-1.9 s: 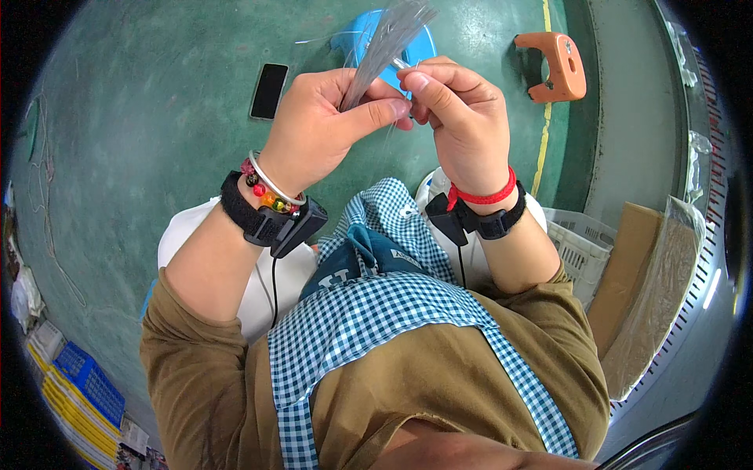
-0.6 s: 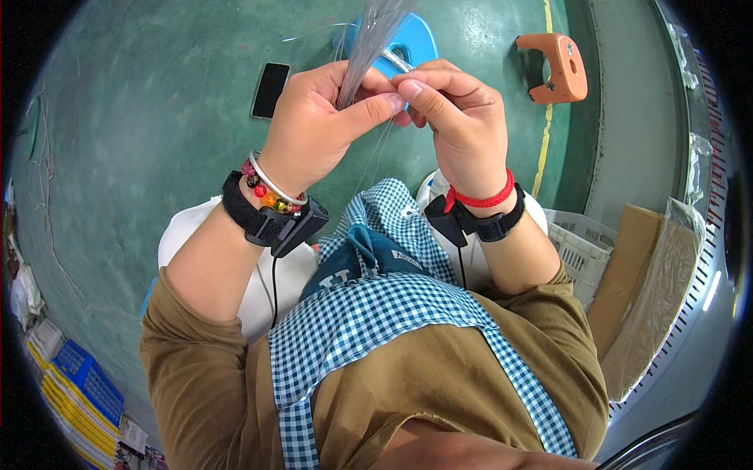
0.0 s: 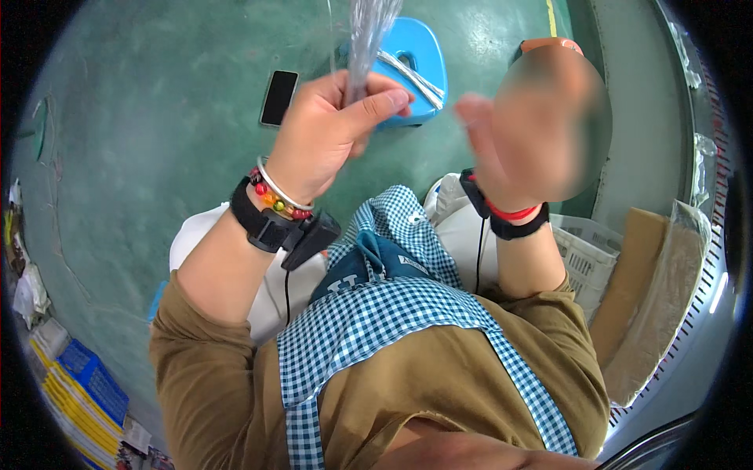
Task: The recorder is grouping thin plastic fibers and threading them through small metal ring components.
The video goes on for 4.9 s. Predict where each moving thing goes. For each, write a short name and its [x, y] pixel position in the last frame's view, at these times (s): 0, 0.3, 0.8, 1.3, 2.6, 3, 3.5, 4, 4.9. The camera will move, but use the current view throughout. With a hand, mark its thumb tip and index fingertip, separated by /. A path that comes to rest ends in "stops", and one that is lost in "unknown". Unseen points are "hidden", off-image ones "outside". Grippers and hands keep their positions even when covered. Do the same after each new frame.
large bundle of silvery thin fibers: [359, 68] [366, 88] [331, 87] [364, 70] [394, 82] [366, 68] [366, 63] stops
thin silvery fiber strand: [409, 103] [403, 97] [362, 148] [398, 147] [447, 95] [433, 77] [427, 73] [424, 73] [423, 80]
left hand: [390, 90]/[393, 93] [382, 94]/[402, 114] [351, 68]/[364, 74] [398, 115]/[398, 111] [409, 137]/[403, 135] [407, 111]/[397, 90] [398, 99]/[389, 85] [395, 92]/[387, 83] [391, 95]/[391, 90]
right hand: [461, 115]/[466, 103] [410, 162]/[397, 153] [387, 236]/[370, 227] [428, 105]/[423, 95] [459, 84]/[448, 77] [483, 62]/[467, 66] [482, 62]/[467, 60] [482, 64]/[466, 59] [476, 65]/[458, 64]

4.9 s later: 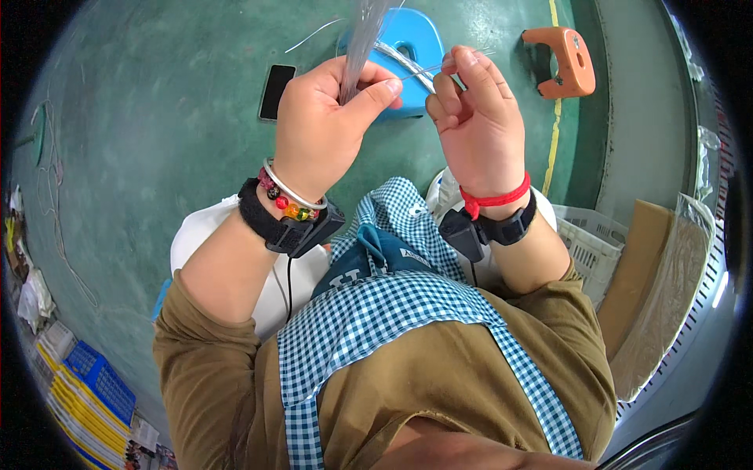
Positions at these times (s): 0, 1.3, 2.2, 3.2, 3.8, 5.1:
large bundle of silvery thin fibers: [358, 56] [336, 48] [331, 53] [339, 54] [344, 58] [333, 69]
thin silvery fiber strand: [424, 72] [385, 65] [379, 67] [387, 71] [396, 73] [403, 86]
left hand: [390, 88]/[390, 83] [379, 66]/[377, 69] [372, 66]/[372, 61] [381, 76]/[382, 63] [394, 79]/[394, 78] [399, 95]/[375, 38]
right hand: [478, 55]/[459, 54] [383, 114]/[384, 113] [389, 111]/[388, 103] [389, 111]/[395, 114] [389, 128]/[402, 125] [391, 124]/[395, 129]

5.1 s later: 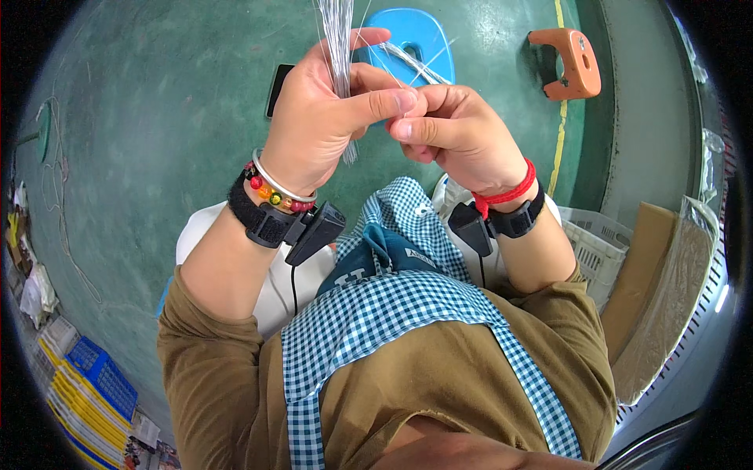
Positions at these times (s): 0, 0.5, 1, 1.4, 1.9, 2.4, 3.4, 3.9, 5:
large bundle of silvery thin fibers: [340, 68] [338, 67] [328, 64] [323, 62] [318, 60] [300, 60] [293, 59] [282, 58] [286, 57]
thin silvery fiber strand: [409, 86] [405, 81] [392, 82] [390, 80] [389, 89] [382, 89] [381, 91] [371, 88] [380, 74]
left hand: [406, 95]/[382, 38] [398, 93]/[372, 35] [387, 85]/[359, 29] [381, 79]/[355, 27] [380, 69]/[344, 27] [361, 57]/[325, 22] [356, 55]/[319, 28] [343, 47]/[306, 28] [320, 43]/[309, 42]
right hand: [398, 123]/[401, 128] [394, 127]/[399, 125] [397, 136]/[407, 136] [394, 130]/[402, 127] [388, 148]/[406, 142] [388, 139]/[400, 140] [380, 140]/[408, 135] [383, 132]/[393, 133] [383, 115]/[396, 121]

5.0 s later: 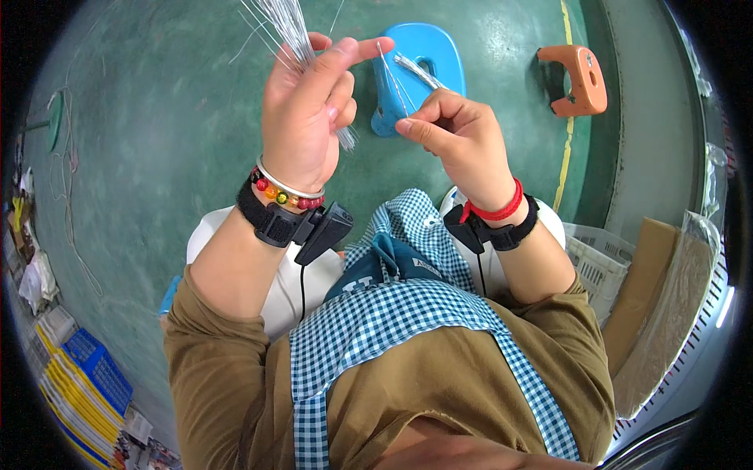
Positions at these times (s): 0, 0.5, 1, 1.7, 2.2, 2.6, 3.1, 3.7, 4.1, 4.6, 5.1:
large bundle of silvery thin fibers: [306, 59] [258, 120] [228, 142] [234, 136] [240, 132] [187, 176] [134, 130] [320, 28] [512, 48] [478, 90] [474, 91]
thin silvery fiber strand: [393, 82] hidden hidden hidden [434, 111] [434, 111] [434, 111] [434, 111] [434, 111] hidden hidden
left hand: [344, 46]/[332, 44] [207, 30]/[209, 32] [186, 69]/[203, 67] [248, 88]/[260, 92] [207, 101]/[218, 106] [147, 122]/[157, 129] [107, 103]/[122, 98] [338, 47]/[356, 47] [521, 78]/[527, 87] [483, 113]/[476, 132] [478, 109]/[474, 132]
right hand: [403, 126]/[415, 132] [443, 78]/[437, 80] [431, 97]/[436, 101] [452, 109]/[458, 111] [412, 80]/[415, 76] [368, 84]/[384, 83] [303, 101]/[320, 97] [350, 43]/[333, 52] [572, 83]/[525, 55] [502, 96]/[486, 91] [496, 94]/[483, 91]

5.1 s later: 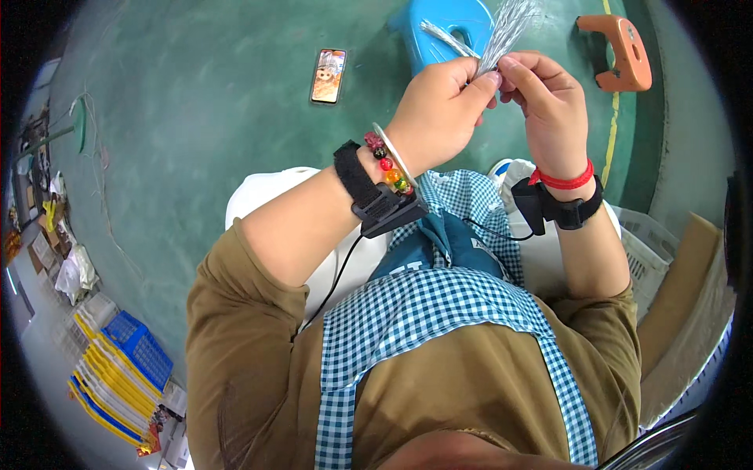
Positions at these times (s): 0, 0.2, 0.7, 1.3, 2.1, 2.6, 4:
large bundle of silvery thin fibers: [489, 61] [485, 62] [487, 55] [477, 51] [450, 37] [450, 49] [458, 50]
thin silvery fiber strand: hidden hidden hidden [500, 53] [497, 72] [489, 73] [498, 87]
left hand: [496, 79]/[494, 103] [493, 76]/[492, 101] [488, 82]/[494, 97] [488, 70]/[498, 84] [475, 48]/[485, 49] [481, 76]/[481, 70] [489, 82]/[492, 77]
right hand: [512, 62]/[499, 60] [509, 62]/[497, 58] [500, 68]/[492, 64] [512, 61]/[502, 60] [500, 83]/[495, 84] [479, 97]/[484, 98] [513, 67]/[505, 68]

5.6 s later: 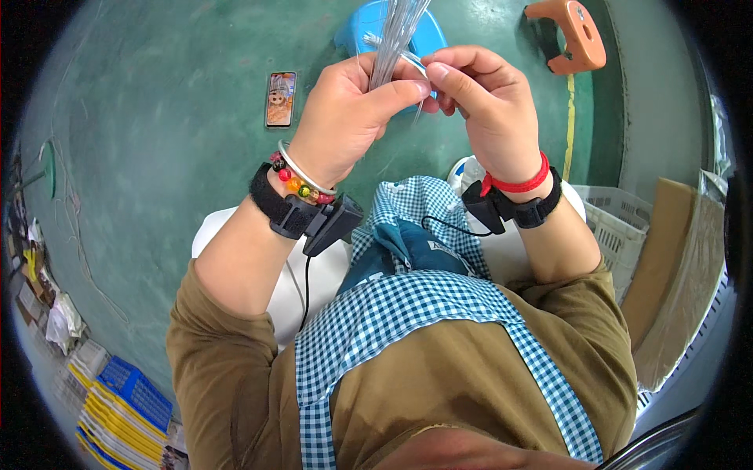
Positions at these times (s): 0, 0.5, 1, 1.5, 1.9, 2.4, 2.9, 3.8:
large bundle of silvery thin fibers: [385, 65] [382, 64] [375, 56] [371, 79] [364, 78] [328, 66] [359, 57] [409, 65]
thin silvery fiber strand: [421, 103] [418, 111] [420, 76] [430, 79] [415, 89] [407, 120] [423, 145] [443, 142]
left hand: [419, 83]/[428, 76] [418, 83]/[424, 80] [410, 78]/[415, 73] [409, 72]/[432, 97] [404, 70]/[427, 86] [368, 44]/[384, 50] [416, 84]/[418, 78] [436, 106]/[431, 93]
right hand: [438, 71]/[426, 68] [438, 69]/[427, 66] [467, 58]/[457, 53] [443, 110]/[443, 99] [430, 141]/[421, 140] [438, 208]/[428, 204] [458, 79]/[453, 70] [463, 79]/[452, 76]

